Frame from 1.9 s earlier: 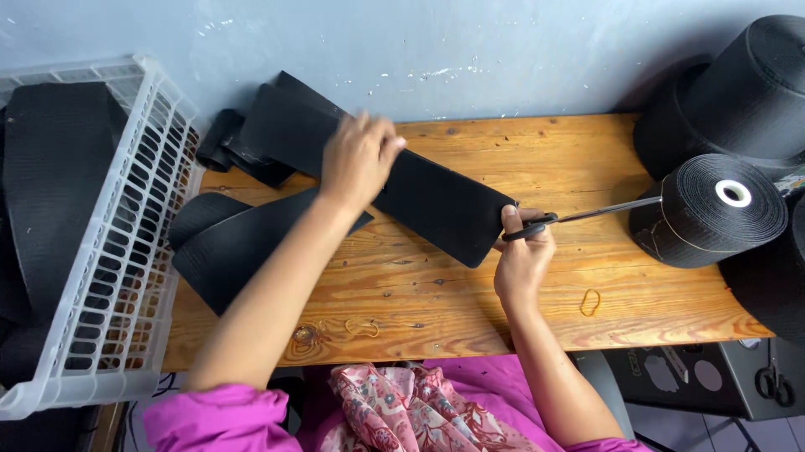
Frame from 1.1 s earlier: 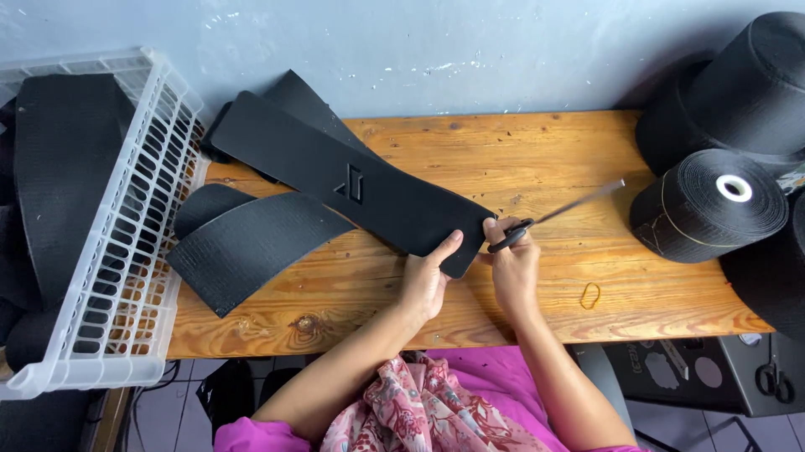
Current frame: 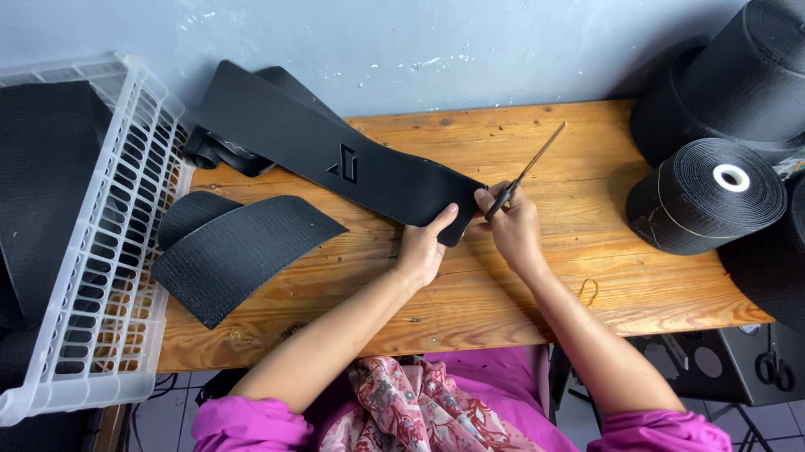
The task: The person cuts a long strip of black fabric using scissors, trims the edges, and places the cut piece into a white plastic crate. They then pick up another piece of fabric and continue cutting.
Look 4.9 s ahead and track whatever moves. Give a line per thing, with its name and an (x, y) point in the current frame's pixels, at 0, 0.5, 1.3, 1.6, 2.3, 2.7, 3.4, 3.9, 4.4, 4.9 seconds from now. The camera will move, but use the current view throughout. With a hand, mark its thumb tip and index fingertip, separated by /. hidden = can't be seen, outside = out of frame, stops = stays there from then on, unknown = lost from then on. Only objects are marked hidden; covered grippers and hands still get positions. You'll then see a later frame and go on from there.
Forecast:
black-handled scissors: (519, 178) (515, 150) (533, 152) (521, 159) (499, 170) (493, 176) (491, 174) (485, 176) (496, 170) (510, 161)
long black layered fabric strip with logo cutout: (343, 162) (325, 138) (316, 133) (316, 134) (319, 138) (328, 131) (328, 129) (327, 132) (328, 131) (336, 131)
left hand: (460, 204)/(449, 194) (448, 181)/(437, 168) (441, 176)/(424, 164) (442, 176)/(425, 164) (442, 176)/(425, 162) (445, 173)/(430, 166) (443, 170)/(431, 169) (444, 172)/(432, 169) (441, 178)/(430, 175) (445, 182)/(432, 180)
right hand: (479, 191)/(484, 202) (470, 162)/(473, 174) (495, 187)/(502, 191) (496, 192)/(497, 184) (449, 204)/(454, 194) (444, 208)/(450, 203) (443, 207)/(449, 203) (441, 210)/(446, 207) (449, 189)/(450, 201) (464, 183)/(467, 188)

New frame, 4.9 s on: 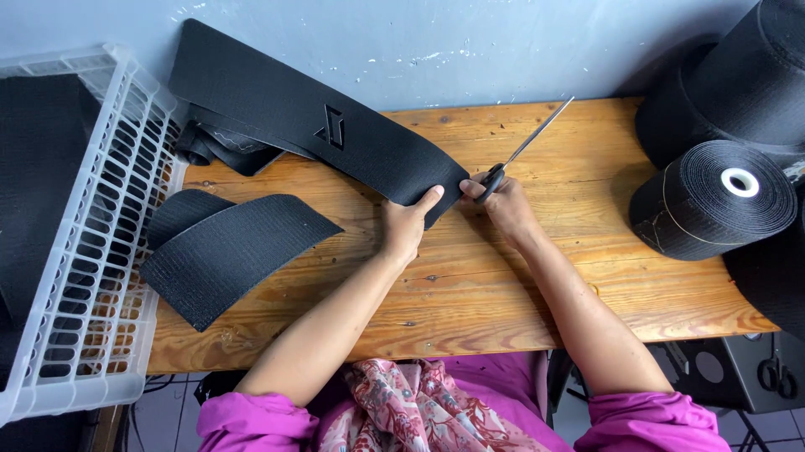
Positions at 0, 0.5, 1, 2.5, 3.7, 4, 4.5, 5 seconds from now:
long black layered fabric strip with logo cutout: (330, 128) (334, 127) (343, 126) (344, 121) stops
left hand: (442, 182)/(429, 180) (441, 189)/(428, 183) (429, 181)/(418, 177) (435, 186)/(423, 173) (443, 198)/(430, 180) (440, 206)/(436, 196) (444, 206)/(437, 205) (445, 200)/(443, 201)

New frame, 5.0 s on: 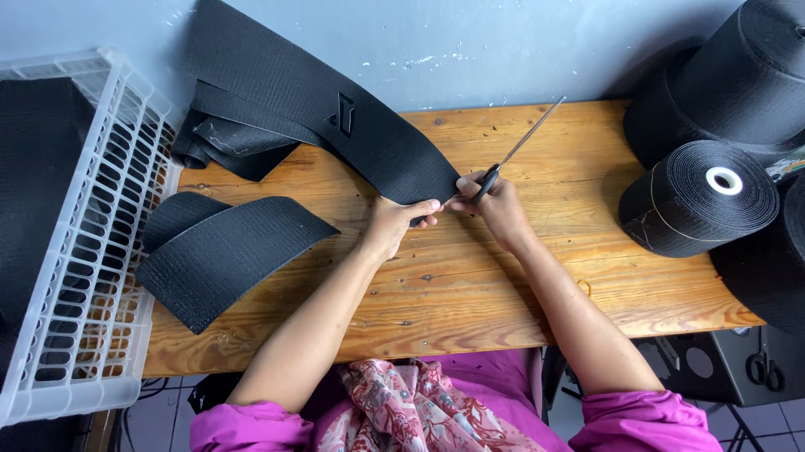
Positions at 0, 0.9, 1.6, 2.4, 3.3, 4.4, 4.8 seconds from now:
black-handled scissors: (506, 159) (507, 159) (505, 156) (506, 155) (508, 172) (482, 151) (503, 152)
long black layered fabric strip with logo cutout: (342, 117) (337, 121) (337, 123) (332, 126) (325, 128) (320, 134) (319, 133)
right hand: (458, 180)/(458, 182) (460, 185)/(460, 189) (459, 183)/(460, 183) (460, 179)/(459, 181) (515, 207)/(516, 194) (451, 176)/(453, 175) (464, 175)/(462, 176)

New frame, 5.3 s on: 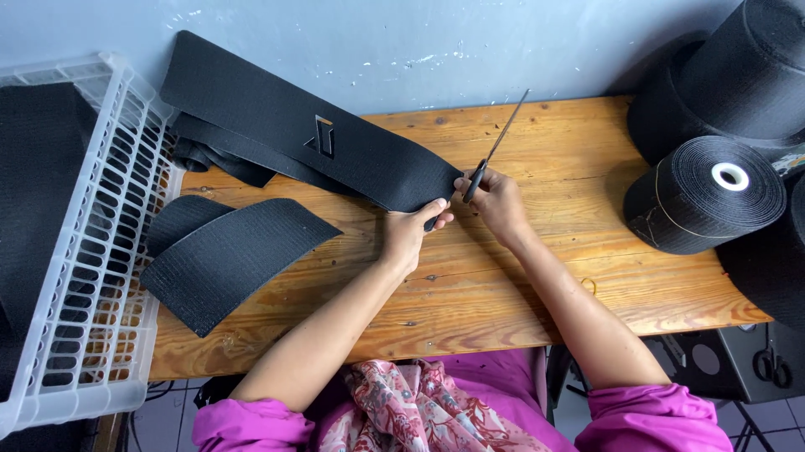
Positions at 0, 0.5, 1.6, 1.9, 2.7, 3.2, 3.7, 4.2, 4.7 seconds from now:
black-handled scissors: (491, 153) (511, 143) (511, 153) (510, 149) (504, 148) (509, 150) stops
long black layered fabric strip with logo cutout: (321, 137) (333, 155) (325, 165) (322, 172) (329, 185) stops
left hand: (446, 202)/(443, 200) (468, 192)/(475, 191) (462, 146)/(462, 140) stops
right hand: (453, 181)/(459, 180) (475, 175)/(483, 174) (458, 174)/(467, 166) (465, 173)/(472, 172) stops

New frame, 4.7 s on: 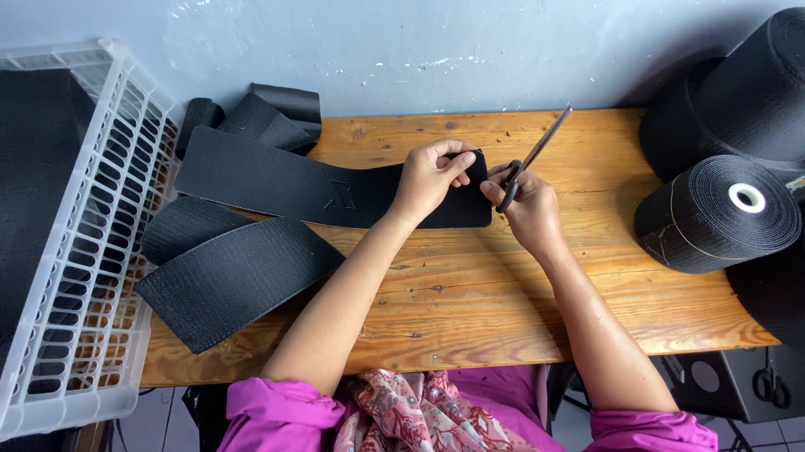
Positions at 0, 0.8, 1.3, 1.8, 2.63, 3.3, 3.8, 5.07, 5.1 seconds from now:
black-handled scissors: (526, 163) (523, 193) (514, 196) (510, 195) (510, 199) (516, 203) (517, 202) (540, 162) (543, 160)
long black layered fabric strip with logo cutout: (338, 193) (340, 187) (339, 181) (338, 178) (338, 177) (342, 175) (344, 173) (353, 178) (353, 179)
left hand: (474, 154)/(475, 148) (481, 174)/(484, 166) (481, 175)/(486, 168) (479, 174)/(484, 168) (480, 177)/(480, 174) (486, 183)/(486, 180) (487, 186)/(487, 177) (492, 174)/(486, 130) (492, 171)/(485, 127)
right hand: (482, 181)/(490, 184) (520, 232)/(540, 220) (510, 235)/(532, 222) (506, 233)/(530, 221) (505, 236)/(532, 227) (514, 238)/(540, 228) (514, 239)/(543, 228) (505, 184)/(516, 176) (508, 181)/(519, 174)

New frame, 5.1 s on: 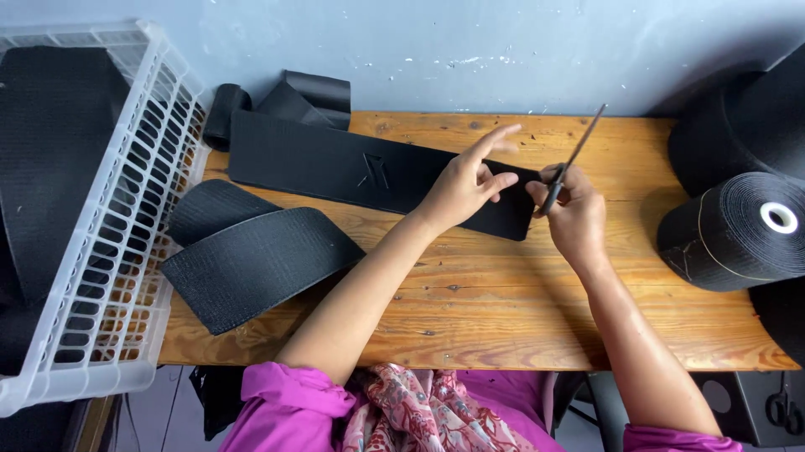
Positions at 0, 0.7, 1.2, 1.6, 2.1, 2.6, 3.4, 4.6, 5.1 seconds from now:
black-handled scissors: (567, 164) (653, 205) (578, 285) (603, 140) (534, 98) (559, 116) (573, 126) (579, 130) (574, 119)
long black layered fabric strip with logo cutout: (375, 172) (412, 194) (430, 220) (449, 231) (438, 243) (439, 251) (449, 247) stops
left hand: (516, 173)/(512, 128) (376, 187)/(372, 192) (374, 145)/(365, 136) (450, 162)/(438, 147) (437, 177)/(430, 161) (436, 132)/(427, 128) (430, 135)/(422, 141) (425, 130)/(429, 114) (421, 130)/(425, 113)
right hand: (530, 184)/(541, 178) (589, 223)/(602, 231) (563, 326)/(576, 328) (543, 154)/(547, 151) (481, 115)/(477, 112) (483, 125)/(499, 135) (492, 116)/(491, 121) (495, 119)/(498, 124) (494, 115)/(500, 119)

